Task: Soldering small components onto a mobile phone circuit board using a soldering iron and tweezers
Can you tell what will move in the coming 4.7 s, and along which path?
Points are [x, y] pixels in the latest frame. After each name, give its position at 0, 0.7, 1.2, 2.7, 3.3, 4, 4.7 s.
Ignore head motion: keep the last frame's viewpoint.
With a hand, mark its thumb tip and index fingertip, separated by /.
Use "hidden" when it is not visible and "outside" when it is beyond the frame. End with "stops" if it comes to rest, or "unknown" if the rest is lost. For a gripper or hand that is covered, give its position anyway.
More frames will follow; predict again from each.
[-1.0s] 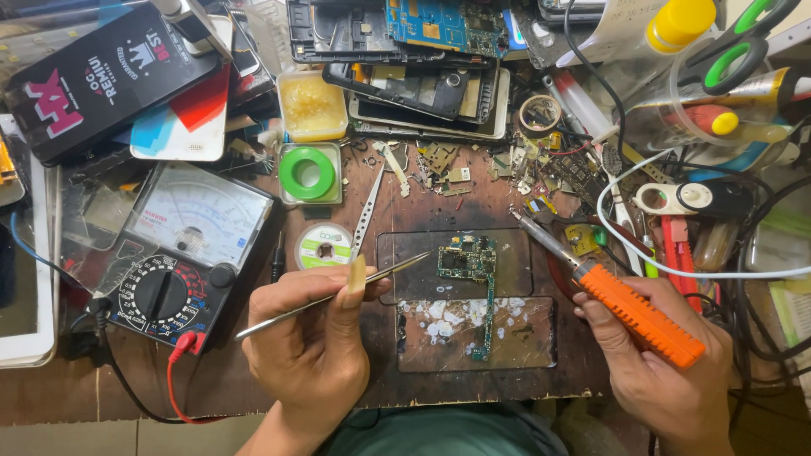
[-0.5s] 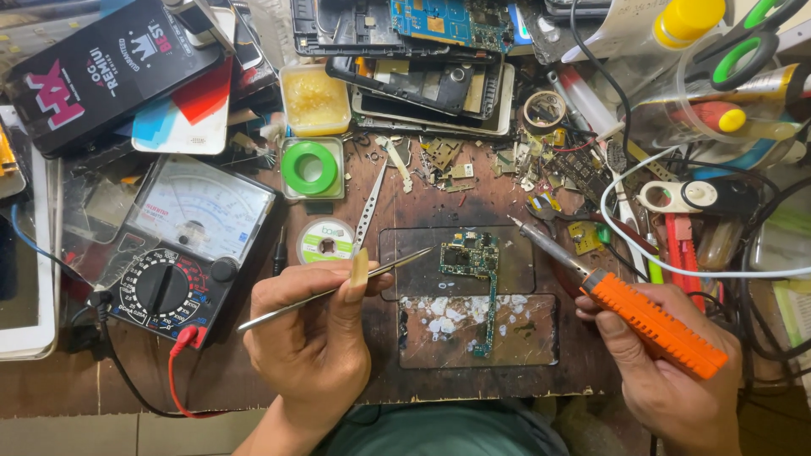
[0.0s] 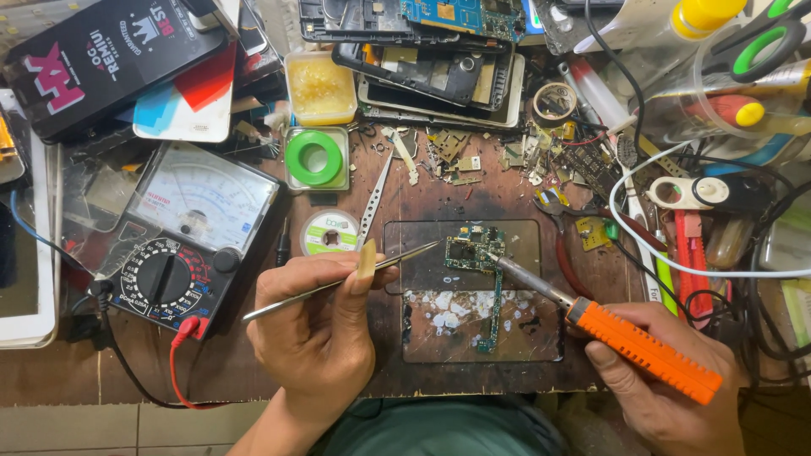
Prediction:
orange-handled soldering iron: [604, 324] [596, 320] [603, 320] [597, 321] [596, 319] [609, 316] [644, 308]
right hand: [592, 343]/[590, 318] [585, 342]/[590, 318] [591, 340]/[593, 316] [586, 343]/[591, 316] [587, 339]/[589, 315] [600, 334]/[598, 313] [650, 334]/[629, 297]

